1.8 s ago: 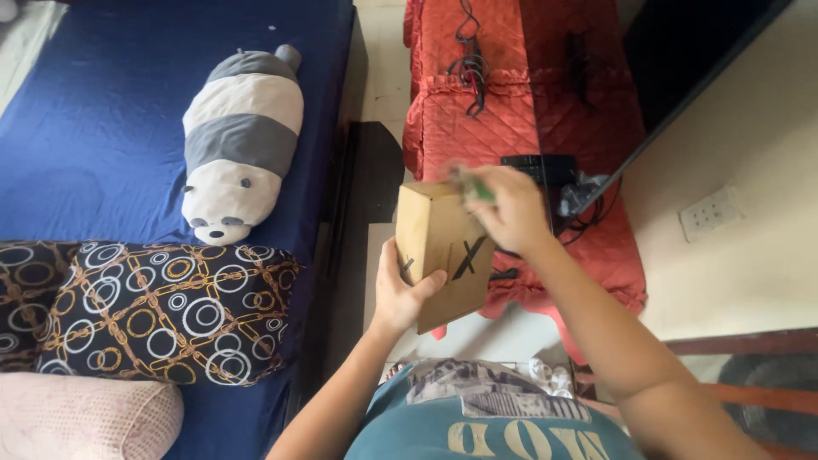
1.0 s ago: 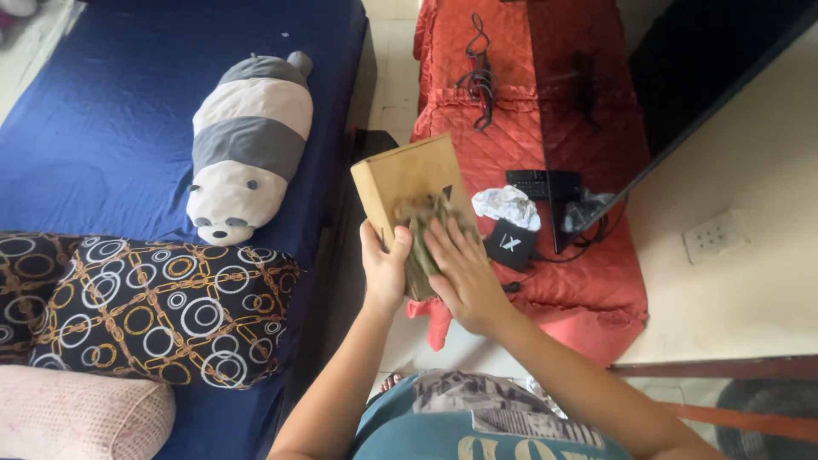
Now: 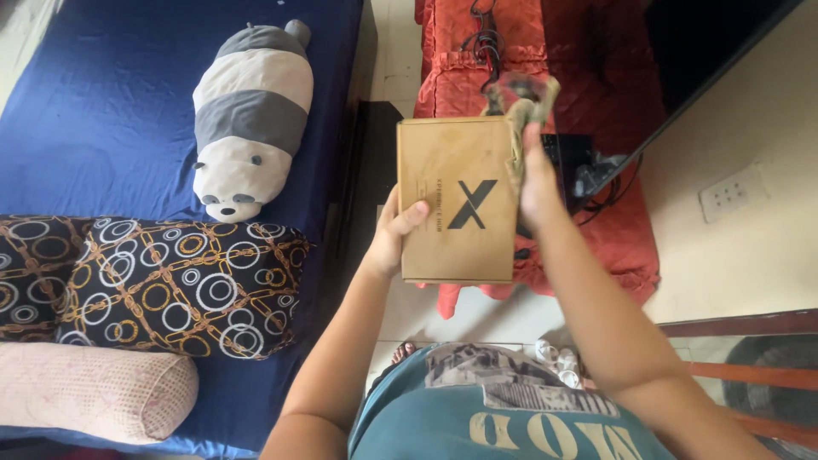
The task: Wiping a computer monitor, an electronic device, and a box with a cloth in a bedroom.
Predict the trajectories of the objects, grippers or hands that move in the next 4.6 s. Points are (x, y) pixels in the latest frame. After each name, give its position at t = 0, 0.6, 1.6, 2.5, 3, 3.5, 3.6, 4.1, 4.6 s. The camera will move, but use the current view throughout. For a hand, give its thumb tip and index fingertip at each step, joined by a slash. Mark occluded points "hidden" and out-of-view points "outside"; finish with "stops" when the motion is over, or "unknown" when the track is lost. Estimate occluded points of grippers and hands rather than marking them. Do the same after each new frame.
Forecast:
brown cardboard box with X logo: (458, 201) (441, 164) (454, 196) (442, 205) (472, 209) (436, 183) (441, 189) (460, 188) (482, 230)
olive green cloth: (524, 112) (526, 165) (453, 118) (509, 155) (518, 175) (469, 183) (513, 152) (439, 237) (582, 225)
left hand: (423, 206)/(424, 174) (418, 179)/(441, 163) (455, 195)/(437, 187) (443, 215)/(486, 243) (385, 196)/(414, 177) (394, 193)/(383, 174) (399, 194)/(387, 177) (390, 210)/(429, 196) (418, 217)/(454, 219)
right hand: (530, 130)/(490, 126) (510, 179)/(501, 161) (457, 132)/(475, 90) (524, 156)/(496, 139) (515, 150)/(501, 152) (465, 203)/(463, 166) (481, 172)/(493, 138) (434, 253)/(437, 210) (583, 225)/(605, 203)

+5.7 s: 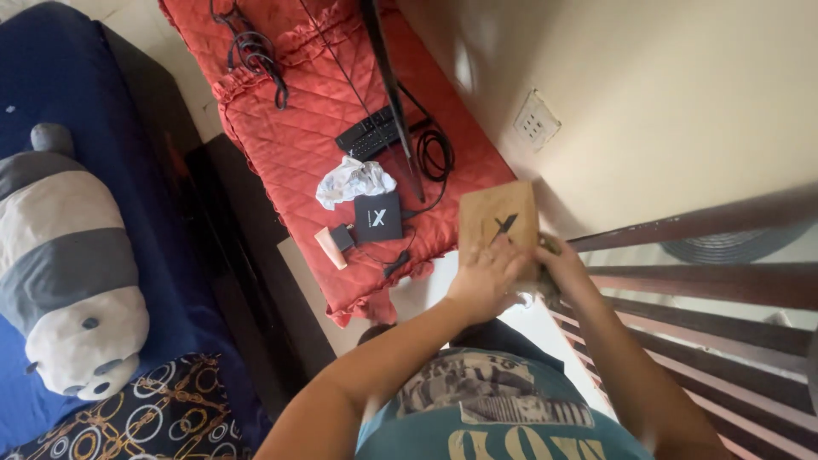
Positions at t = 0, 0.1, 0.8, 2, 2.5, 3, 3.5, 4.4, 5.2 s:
brown cardboard box with X logo: (498, 230) (501, 223) (492, 194) (494, 189) (461, 144) (461, 145) (468, 155) (464, 166) (538, 278)
olive green cloth: (547, 266) (547, 254) (537, 266) (502, 257) (471, 204) (471, 206) (473, 215) (471, 227) (554, 346)
black TV box with white X: (378, 217) (378, 217) (378, 217) (378, 217) (378, 217) (378, 217) (378, 217) (365, 210) (415, 221)
coiled black cable: (433, 155) (433, 155) (433, 155) (434, 177) (430, 176) (430, 169) (430, 167) (436, 129) (436, 129)
black power adapter: (343, 238) (343, 238) (343, 238) (343, 238) (343, 238) (343, 238) (343, 238) (343, 238) (372, 244)
left hand: (517, 298)/(519, 251) (518, 287)/(513, 240) (479, 230)/(485, 231) (445, 194)/(431, 197) (447, 195)/(427, 189) (445, 191)/(427, 175) (443, 189)/(427, 171) (372, 232)/(365, 201) (425, 252)/(395, 202)
right hand: (533, 247)/(531, 235) (532, 239)/(532, 227) (528, 243)/(532, 250) (512, 224)/(505, 228) (477, 176)/(471, 180) (476, 180)/(472, 179) (481, 190)/(474, 191) (477, 200)/(474, 201) (565, 319)/(555, 312)

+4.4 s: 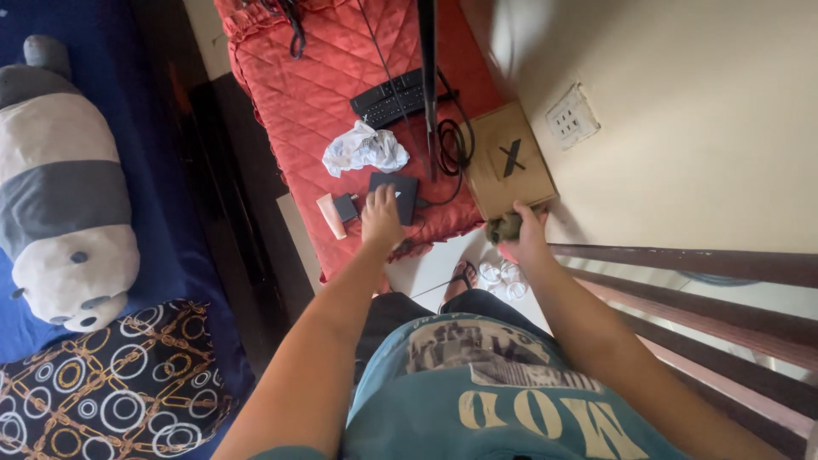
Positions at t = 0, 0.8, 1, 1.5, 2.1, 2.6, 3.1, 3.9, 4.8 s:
brown cardboard box with X logo: (507, 162) (568, 293) (569, 287) (569, 286) (569, 280) (569, 254) (523, 162) (481, 177) (481, 177)
olive green cloth: (504, 229) (573, 365) (571, 359) (572, 363) (571, 361) (566, 325) (518, 225) (536, 164) (441, 80)
black TV box with white X: (395, 197) (448, 218) (469, 219) (508, 165) (512, 158) (439, 253) (394, 296) (395, 295) (386, 300)
black power adapter: (346, 207) (394, 222) (407, 221) hidden hidden hidden hidden (438, 300) (434, 303)
left hand: (398, 220)/(395, 186) (454, 251)/(428, 192) (473, 251)/(449, 190) (524, 184)/(476, 143) (529, 182)/(481, 140) (440, 293)/(430, 224) (400, 336)/(389, 266) (397, 333)/(389, 270) (398, 335)/(377, 275)
right hand: (516, 202)/(510, 200) (590, 342)/(578, 329) (590, 337)/(573, 323) (591, 337)/(575, 322) (594, 333)/(573, 321) (579, 301)/(567, 292) (530, 201)/(523, 202) (559, 155)/(539, 141) (435, 82)/(432, 59)

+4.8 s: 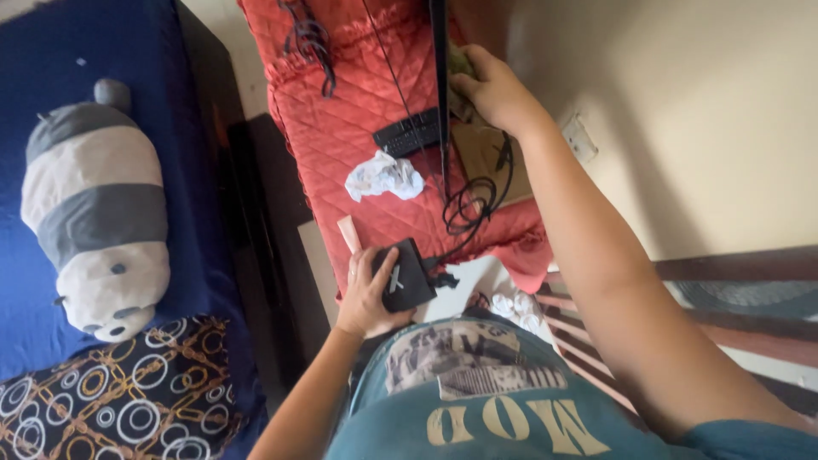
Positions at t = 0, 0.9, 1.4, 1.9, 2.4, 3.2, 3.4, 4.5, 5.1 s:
olive green cloth: (460, 77) (501, 249) (480, 241) (499, 238) (413, 177) (408, 142) (395, 155) (363, 228) (350, 163)
black TV box with white X: (401, 276) (402, 275) (394, 275) (392, 259) (397, 244) (386, 219) (371, 210) (363, 188) (387, 225)
coiled black cable: (469, 206) (469, 206) (474, 207) (498, 220) (489, 194) stops
black power adapter: (446, 280) (446, 279) (427, 296) (421, 282) (413, 276) (402, 278) (404, 277) hidden (405, 278)
left hand: (410, 312)/(395, 250) (410, 313)/(397, 248) (392, 311)/(396, 247) (387, 293)/(396, 236) (396, 269)/(397, 199) (344, 200)/(381, 196) (351, 197)/(384, 191) (335, 183)/(382, 182) (323, 185)/(386, 174)
right hand: (455, 78)/(453, 59) (530, 231)/(508, 219) (494, 208)/(474, 210) (518, 214)/(512, 215) (413, 196)/(415, 187) (400, 157)/(408, 151) (383, 179)/(397, 173) (375, 258)/(365, 218) (358, 194)/(354, 173)

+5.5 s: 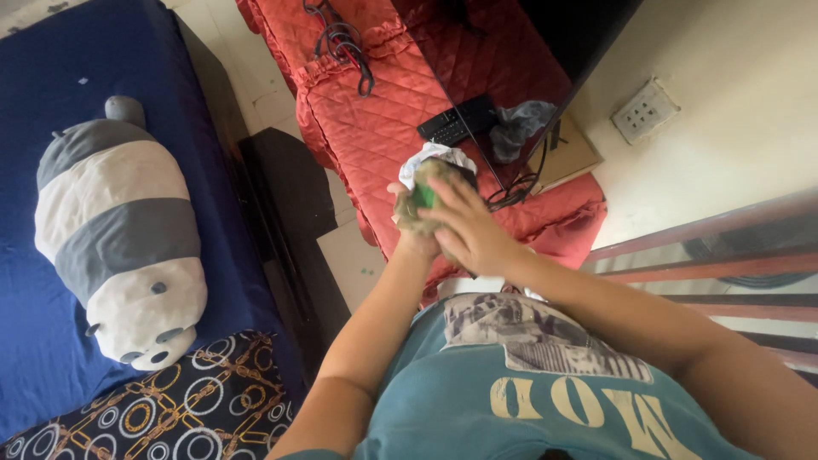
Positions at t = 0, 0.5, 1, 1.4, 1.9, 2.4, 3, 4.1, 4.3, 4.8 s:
olive green cloth: (424, 198) (429, 148) (422, 157) (460, 177) (494, 153) (505, 244) (581, 243) (512, 215) (506, 211) (493, 214)
black TV box with white X: (458, 185) (461, 208) (440, 215) (462, 204) (446, 190) (479, 206) (517, 174) (473, 157) (473, 153) (478, 147)
coiled black cable: (514, 190) (514, 190) (514, 190) (514, 190) (514, 190) (514, 190) (514, 190) (615, 181) (642, 166) (642, 166)
black power adapter: (479, 267) (476, 265) (481, 263) (479, 260) (484, 255) (507, 245) (535, 233) (505, 270) (506, 246) (502, 237)
left hand: (384, 187)/(434, 177) (401, 171)/(455, 160) (392, 170)/(444, 151) (452, 201)/(461, 167) (431, 205)/(451, 162) (475, 226)/(468, 177) (495, 189)/(507, 138) (451, 149)/(465, 141) (455, 146)/(468, 138) (461, 142)/(472, 129)
right hand: (437, 234)/(422, 211) (428, 147)/(432, 137) (422, 192)/(419, 163) (429, 149)/(429, 164) (494, 164)/(492, 133) (509, 236)/(505, 217) (575, 247)/(570, 239) (544, 187)/(520, 196) (530, 172)/(509, 176) (502, 171)/(493, 173)

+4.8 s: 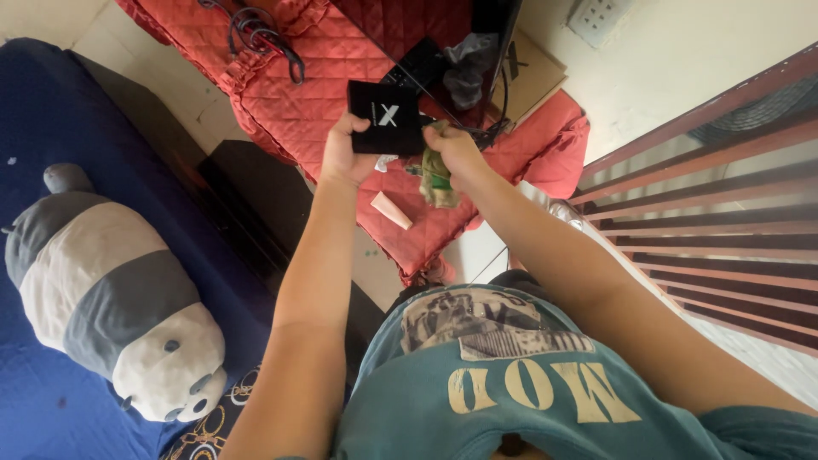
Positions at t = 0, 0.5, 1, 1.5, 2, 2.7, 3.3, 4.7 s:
olive green cloth: (437, 176) (437, 128) (503, 190) (452, 183) (430, 198) (473, 186) (408, 199) (410, 139)
black TV box with white X: (385, 119) (385, 123) (375, 141) (372, 162) (373, 167) (373, 167) (379, 175) (441, 164)
black power adapter: (453, 198) (446, 192) (446, 192) (440, 209) (434, 224) (422, 210) hidden (397, 188)
left hand: (363, 121)/(372, 101) (365, 127)/(377, 103) (356, 146)/(366, 124) (352, 171)/(356, 140) (356, 175)/(358, 145) (356, 174)/(357, 149) (373, 181)/(366, 170) (419, 160)/(438, 137)
right hand: (429, 129)/(423, 133) (440, 130)/(438, 123) (511, 176)/(500, 165) (421, 210)/(410, 200) (419, 211)/(425, 178) (494, 166)/(474, 156) (427, 161)/(391, 162) (444, 147)/(448, 125)

